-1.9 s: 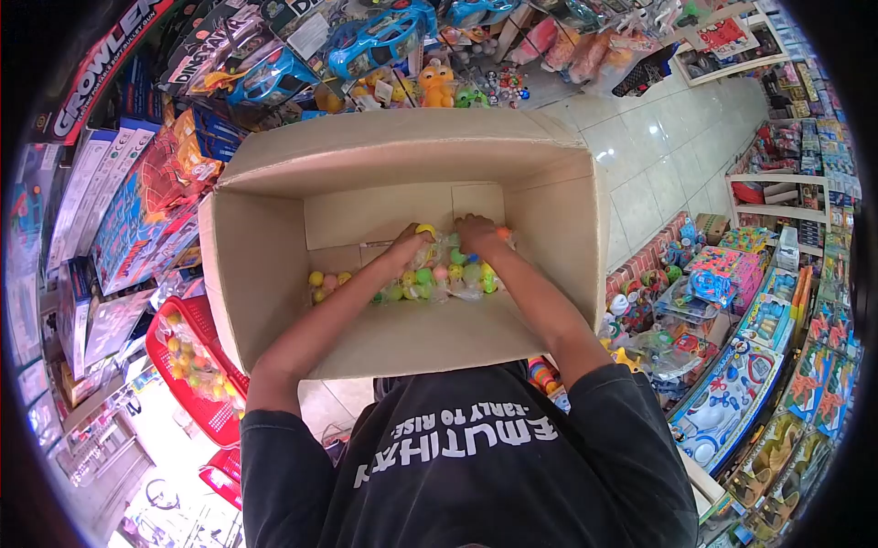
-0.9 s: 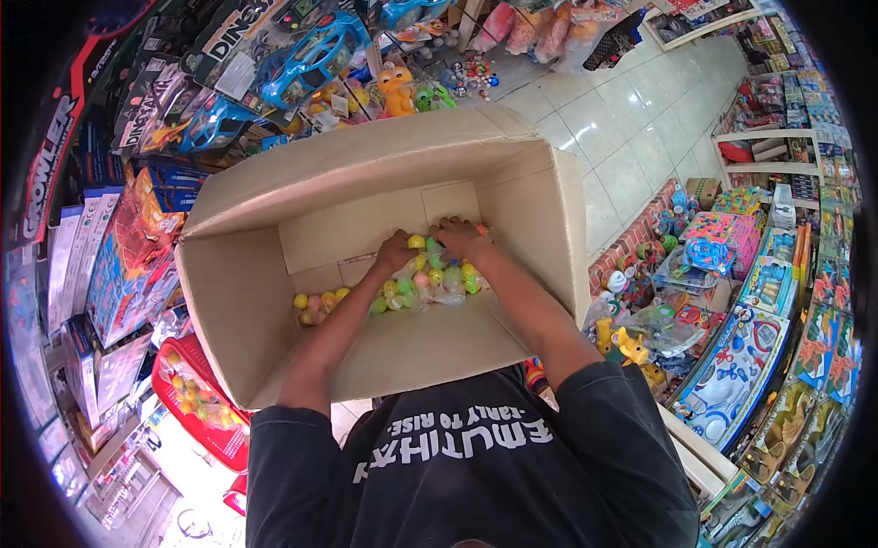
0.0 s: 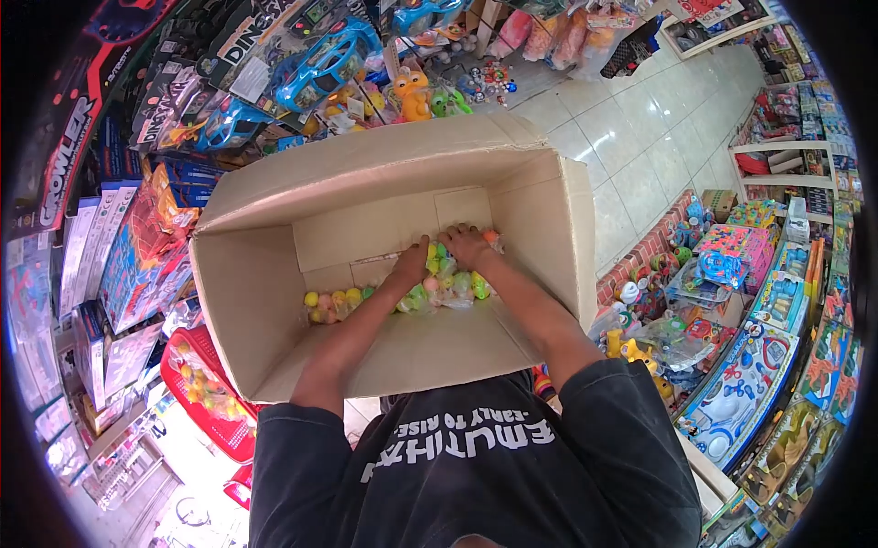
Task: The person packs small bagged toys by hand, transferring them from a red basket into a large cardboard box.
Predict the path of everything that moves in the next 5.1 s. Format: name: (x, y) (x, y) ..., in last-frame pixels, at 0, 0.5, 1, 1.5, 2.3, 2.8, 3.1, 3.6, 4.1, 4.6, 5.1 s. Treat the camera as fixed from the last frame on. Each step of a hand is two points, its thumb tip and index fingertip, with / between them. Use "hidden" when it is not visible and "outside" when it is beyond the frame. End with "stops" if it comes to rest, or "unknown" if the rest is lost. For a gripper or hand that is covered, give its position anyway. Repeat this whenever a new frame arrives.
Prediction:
small clear bag of yellow balls: (432, 256) (427, 260) (415, 268) stops
left hand: (427, 274)/(424, 244) (416, 280)/(418, 230) (377, 391)/(377, 343) (424, 392)/(425, 385) (373, 417)/(375, 412) (316, 458)/(314, 450) (265, 474)/(262, 465) (214, 408)/(201, 398) (208, 391)/(195, 380) (203, 403)/(201, 392) (203, 423)/(201, 409)
right hand: (460, 262)/(444, 237) (464, 259)/(451, 232) (477, 332)/(476, 310) (498, 411)/(492, 404) (422, 370)/(423, 368) (330, 422)/(331, 417) (268, 422)/(268, 420) (200, 370)/(193, 361) (186, 401)/(183, 392) (200, 394)/(195, 381) (228, 382)/(214, 369)

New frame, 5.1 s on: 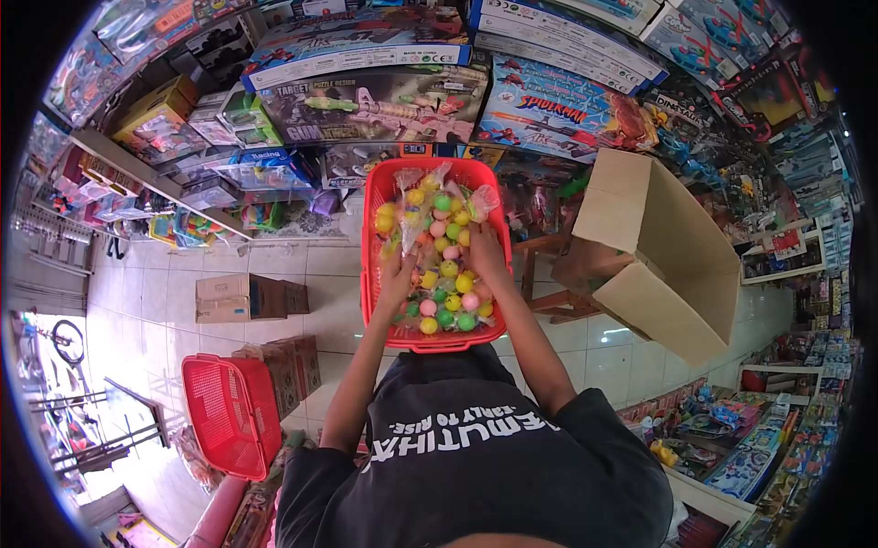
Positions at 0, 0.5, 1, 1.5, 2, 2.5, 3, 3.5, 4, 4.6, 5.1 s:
small clear bag of orange balls: hidden (413, 284) (409, 284) (415, 288) (441, 292) (550, 325) (650, 372) (703, 341) (722, 250) (685, 238) (673, 252)
small clear bag of yellow balls: hidden (455, 256) (452, 262) (444, 272) (466, 282) (570, 313) (655, 364) (699, 343) (711, 268) (623, 283) (626, 292)
left hand: (411, 252)/(410, 239) (416, 258)/(418, 246) (412, 258)/(419, 250) (421, 263)/(430, 252) (451, 271)/(457, 260) (553, 307)/(556, 296) (647, 359)/(644, 349) (691, 327)/(688, 327) (710, 244)/(703, 246) (678, 230)/(668, 236) (670, 250)/(659, 252)
right hand: (465, 249)/(471, 225) (465, 270)/(470, 241) (444, 274)/(442, 248) (456, 264)/(446, 250) (474, 290)/(479, 269) (570, 315)/(580, 302) (657, 363)/(658, 352) (700, 345)/(702, 341) (711, 271)/(713, 268) (621, 277)/(615, 270) (626, 289)/(621, 280)

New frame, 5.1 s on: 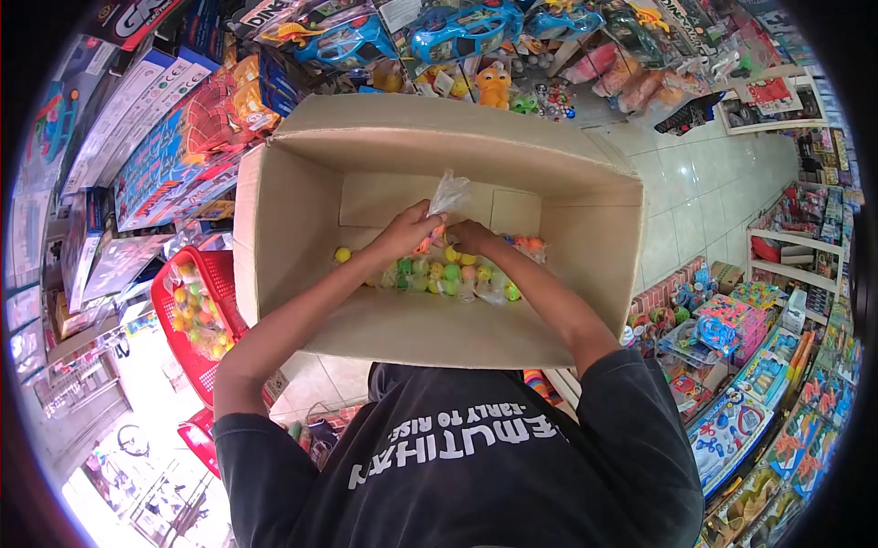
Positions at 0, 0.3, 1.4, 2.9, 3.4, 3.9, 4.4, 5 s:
small clear bag of orange balls: (432, 230) (438, 235) (443, 247) (444, 251) (441, 257) (441, 257) (441, 257) hidden
left hand: (445, 215)/(444, 213) (451, 226)/(445, 225) (447, 250)/(441, 226) (433, 256)/(447, 222) (398, 260)/(421, 228) (365, 400)/(361, 375) (381, 376)/(381, 373) (341, 406)/(340, 402)
right hand: (456, 251)/(448, 239) (463, 251)/(460, 238) (480, 246)/(470, 230) (482, 244)/(469, 221) (508, 272)/(506, 228) (484, 414)/(471, 391) (434, 360)/(438, 353) (375, 364)/(380, 360)

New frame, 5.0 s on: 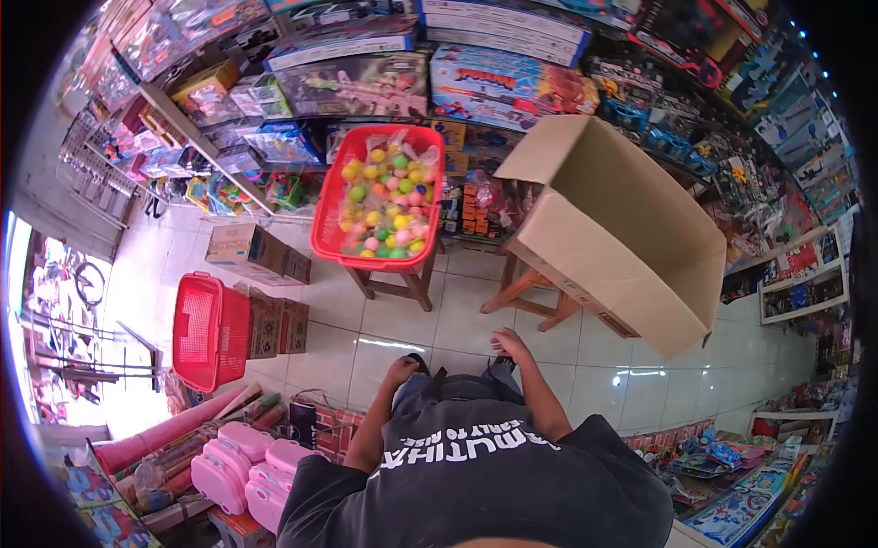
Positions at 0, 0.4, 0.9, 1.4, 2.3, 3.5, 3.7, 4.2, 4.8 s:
small clear bag of lime-yellow balls: (353, 170) (353, 170) (353, 170) (353, 170) (346, 165) (306, 205) (309, 207) (308, 205) (337, 201)
small clear bag of yellow and blue balls: hidden hidden hidden hidden hidden (351, 189) (352, 190) (355, 175) (331, 201)
left hand: (418, 364)/(415, 363) (357, 333)/(357, 326) (323, 225)/(323, 216) (342, 177)/(341, 156) (340, 171)/(340, 158) (301, 188)/(298, 186) (305, 191)/(302, 181) (299, 185)/(303, 183) (322, 184)/(342, 186)
right hand: (494, 332)/(494, 334) (404, 317)/(408, 307) (364, 212)/(363, 208) (362, 153)/(364, 134) (374, 157)/(371, 149) (346, 186)/(354, 182) (349, 185)/(357, 181) (362, 168)/(365, 173) (330, 193)/(334, 187)

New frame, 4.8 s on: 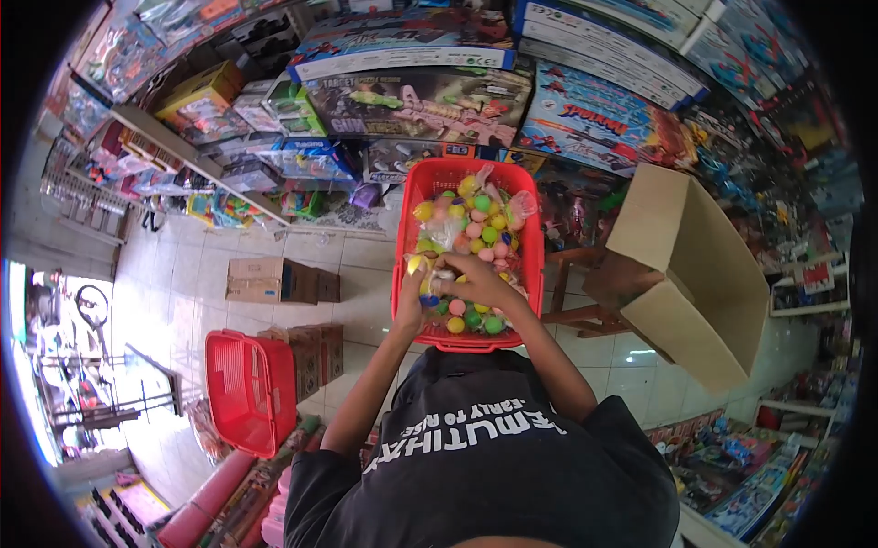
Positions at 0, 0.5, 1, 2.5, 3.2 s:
small clear bag of lime-yellow balls: (421, 269) (459, 326) (538, 354) (691, 281) (634, 293)
small clear bag of yellow and blue balls: (431, 288) (440, 336) (521, 358) (702, 248) (695, 261)
left hand: (414, 263)/(434, 257) (431, 315)/(455, 311) (524, 337)/(545, 338) (705, 227)/(706, 236) (700, 244)/(695, 251)
right hand: (436, 285)/(435, 270) (470, 339)/(483, 316) (558, 373)/(561, 364) (706, 284)/(708, 280) (640, 298)/(643, 289)

